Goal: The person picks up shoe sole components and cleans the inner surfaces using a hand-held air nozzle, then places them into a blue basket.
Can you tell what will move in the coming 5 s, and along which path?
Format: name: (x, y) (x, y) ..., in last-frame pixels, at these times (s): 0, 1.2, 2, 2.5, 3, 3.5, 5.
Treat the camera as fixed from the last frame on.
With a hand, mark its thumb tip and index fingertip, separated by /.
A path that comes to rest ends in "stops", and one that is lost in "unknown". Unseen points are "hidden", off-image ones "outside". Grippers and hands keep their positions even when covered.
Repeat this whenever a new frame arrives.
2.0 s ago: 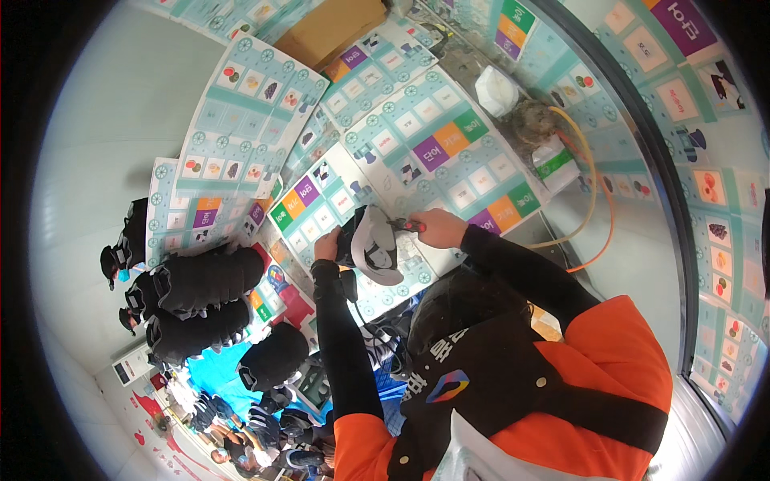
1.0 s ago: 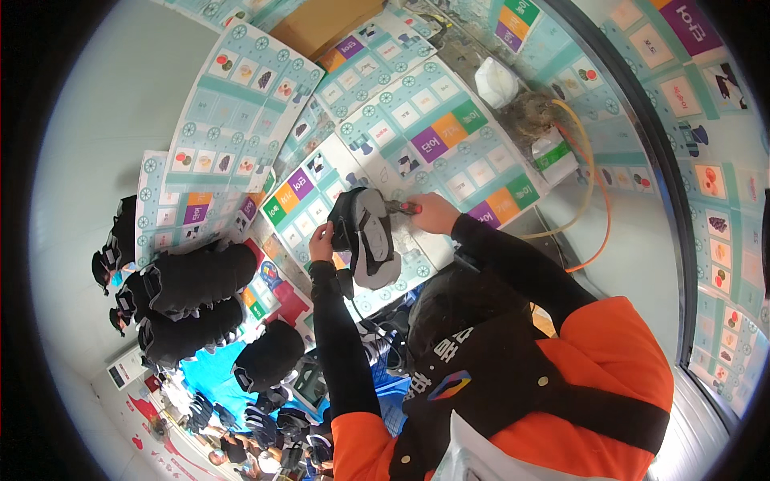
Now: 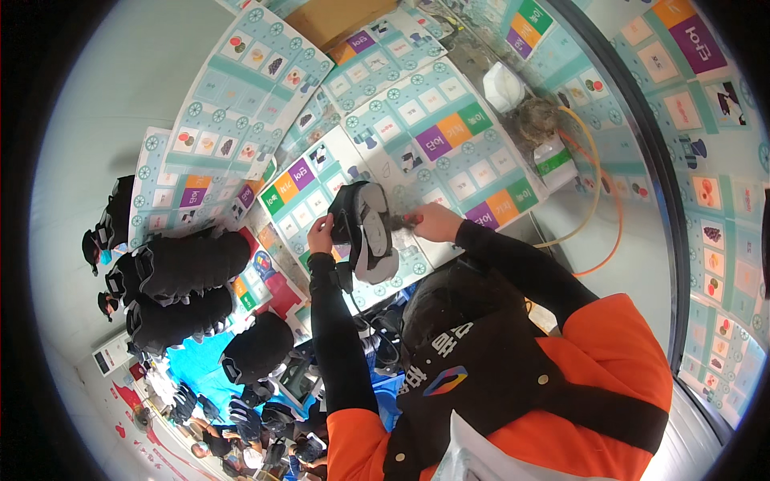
black shoe upper with grey lining: (363, 231) (379, 223) (303, 246) (361, 219) (364, 221) (361, 221) (344, 201)
red-handled air nozzle gun with hose: (404, 220) (455, 184) (452, 159) (411, 201) (402, 206) (406, 212) (412, 196)
left hand: (330, 215)/(330, 216) (365, 203)/(364, 197) (333, 227)/(327, 220) (360, 185)/(353, 185) (364, 185)/(355, 187) (362, 186)/(354, 187) (370, 209)/(362, 201)
right hand: (416, 229)/(415, 226) (448, 209)/(433, 197) (456, 181)/(441, 176) (424, 207)/(416, 202) (417, 212)/(413, 207) (423, 214)/(420, 210) (424, 201)/(425, 201)

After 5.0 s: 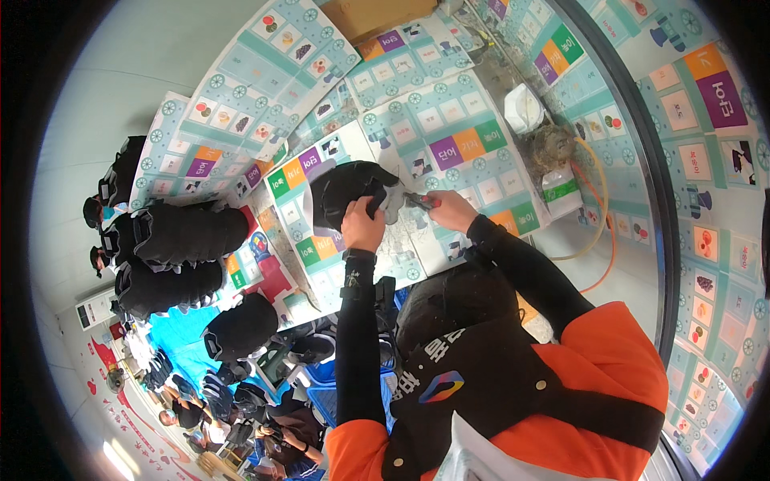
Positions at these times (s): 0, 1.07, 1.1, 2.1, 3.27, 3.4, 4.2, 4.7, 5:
black shoe upper with grey lining: (351, 195) (350, 214) (350, 213) (377, 220) (379, 215) (375, 205) (359, 190) (360, 185) (361, 178)
red-handled air nozzle gun with hose: (420, 201) (415, 222) (416, 221) (491, 180) (472, 171) (481, 171) (444, 206) (458, 195) (460, 189)
left hand: (376, 207)/(369, 198) (381, 239)/(370, 232) (380, 238)/(369, 231) (329, 255)/(325, 238) (330, 235)/(328, 223) (337, 235)/(325, 219) (324, 191)/(326, 189) (322, 192)/(325, 189) (317, 193)/(319, 189)
right hand: (431, 207)/(431, 207) (429, 232)/(438, 233) (430, 233)/(439, 234) (420, 186)/(416, 195) (463, 184)/(475, 174) (483, 191)/(488, 176) (460, 217)/(451, 205) (469, 208)/(462, 197) (476, 201)/(467, 187)

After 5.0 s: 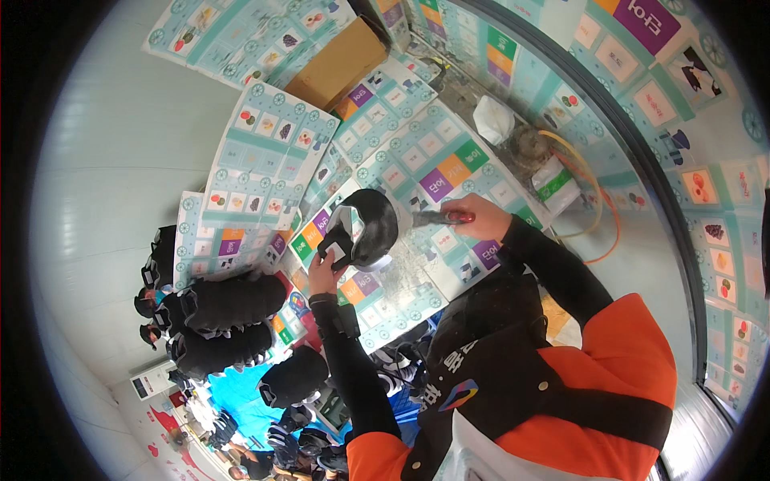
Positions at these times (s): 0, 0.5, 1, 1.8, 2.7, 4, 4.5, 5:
black shoe upper with grey lining: (365, 228) (359, 229) (359, 230) (366, 236) (196, 436) (218, 410) stops
black shoe upper with grey lining: (294, 376) (294, 376) (294, 376) (294, 376) (294, 376) (290, 383) (291, 383) (253, 431)
red-handled air nozzle gun with hose: (442, 218) (449, 213) (449, 220) (454, 210) (465, 192) (469, 203) stops
left hand: (329, 251)/(331, 247) (323, 248)/(323, 243) (325, 244)/(323, 238) (337, 244)/(335, 238) (271, 475)/(267, 477) (282, 388)/(275, 388) (278, 395)/(272, 396) (243, 456)/(237, 453)
right hand: (458, 225)/(447, 215) (465, 224)/(453, 216) (466, 229)/(454, 224) (472, 220)/(456, 210) (464, 181)/(454, 169) (352, 326)/(350, 322) (298, 377)/(304, 373) (287, 388)/(265, 366)

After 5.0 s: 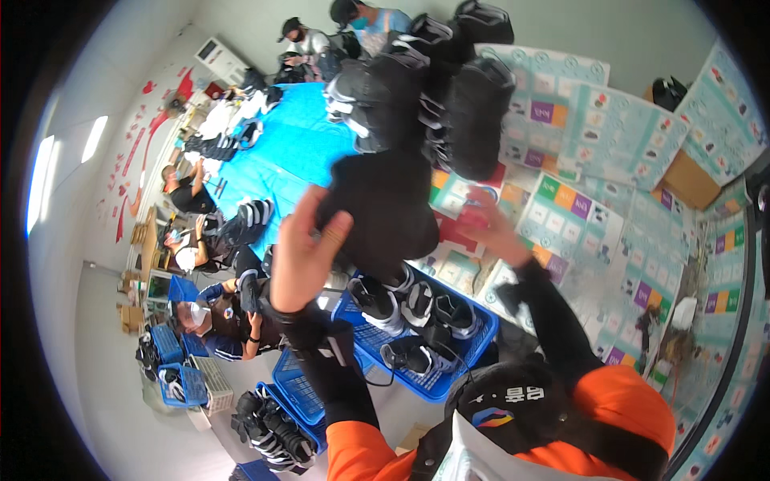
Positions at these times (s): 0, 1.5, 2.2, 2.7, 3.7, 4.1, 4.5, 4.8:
black shoe upper with grey lining: (379, 210) (565, 328) (569, 321) (618, 306) (593, 277) (585, 275) (581, 271) (580, 271)
left hand: (352, 214)/(341, 198) (553, 310)/(552, 301) (562, 282)/(565, 288) (587, 299)/(597, 298) (571, 260)/(553, 253) (564, 258)/(545, 253) (558, 259)/(539, 254) (555, 260)/(535, 255)
right hand: (459, 239)/(468, 197) (589, 303)/(587, 296) (591, 309)/(596, 284) (627, 293)/(622, 287) (644, 318)/(644, 315) (643, 330)/(650, 318) (643, 331)/(653, 319) (645, 324)/(654, 314)

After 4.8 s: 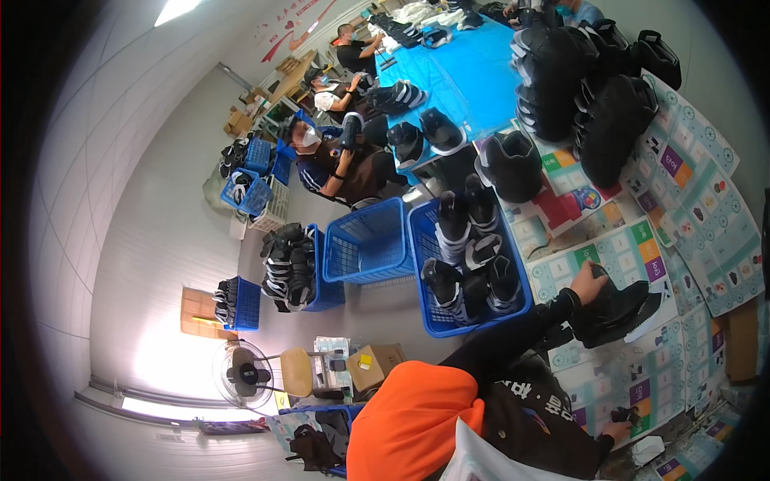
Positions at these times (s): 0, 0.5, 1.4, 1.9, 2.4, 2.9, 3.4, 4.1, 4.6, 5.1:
black shoe upper with grey lining: (615, 310) (612, 314) (604, 316) (607, 320) (608, 326) (611, 331) (615, 334) (612, 331) (611, 303) (609, 302)
red-handled air nozzle gun with hose: (624, 417) (624, 418) (618, 414) (618, 414) (621, 413) (621, 414) (618, 421) (622, 418) (599, 426) (599, 426)
left hand: (603, 277)/(592, 263) (604, 279)/(591, 265) (594, 281)/(583, 267) (599, 284)/(587, 270) (601, 288)/(589, 277) (613, 299)/(606, 296) (617, 297)/(608, 286) (614, 291)/(603, 283) (603, 271)/(603, 277) (599, 267)/(595, 273)
right hand: (618, 424)/(631, 424) (618, 425)/(628, 424) (639, 403)/(659, 394) (651, 374)/(674, 359) (619, 411)/(637, 408) (609, 422)/(629, 420) (608, 428)/(622, 427) (611, 428)/(627, 426) (625, 371)/(641, 335) (626, 356)/(635, 343)

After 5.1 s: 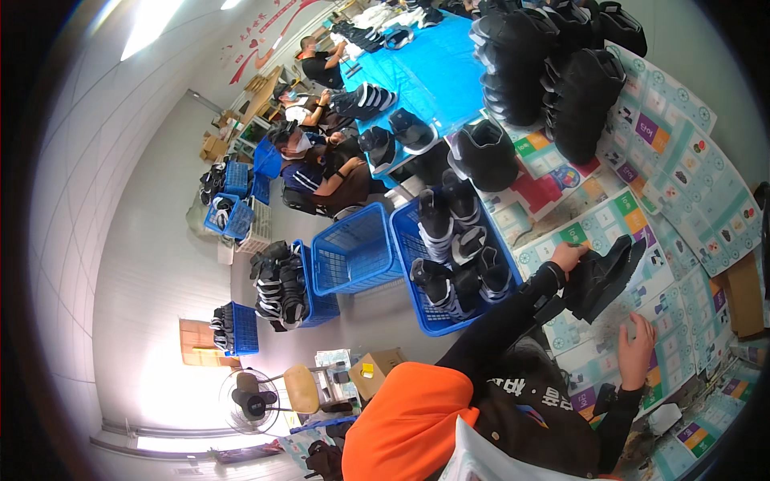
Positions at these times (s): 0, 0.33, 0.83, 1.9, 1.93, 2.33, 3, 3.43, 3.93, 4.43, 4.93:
black shoe upper with grey lining: (602, 278) (606, 283) (608, 290) (578, 283) (579, 281) (582, 286) (584, 289) (584, 291) (615, 269) (605, 292) (598, 295)
red-handled air nozzle gun with hose: (605, 398) (605, 398) (605, 398) (658, 379) (655, 375) (649, 362) (649, 355) (641, 353) (676, 372) (646, 362) (645, 356)
left hand: (586, 244)/(583, 251) (591, 248)/(584, 253) (592, 254)/(586, 258) (582, 251)/(578, 246) (582, 249)/(576, 244) (587, 256)/(578, 248) (587, 259)/(580, 250) (587, 260)/(581, 253) (606, 247)/(604, 250) (608, 265)/(604, 252) (603, 271)/(605, 261)
right hand: (626, 329)/(634, 315) (633, 341)/(639, 331) (632, 362)/(638, 357) (611, 374)/(615, 366) (608, 368)/(612, 360) (605, 357)/(605, 349) (606, 350)/(607, 344) (597, 351)/(598, 344) (621, 367)/(625, 360) (604, 355)/(604, 350) (603, 355)/(603, 347)

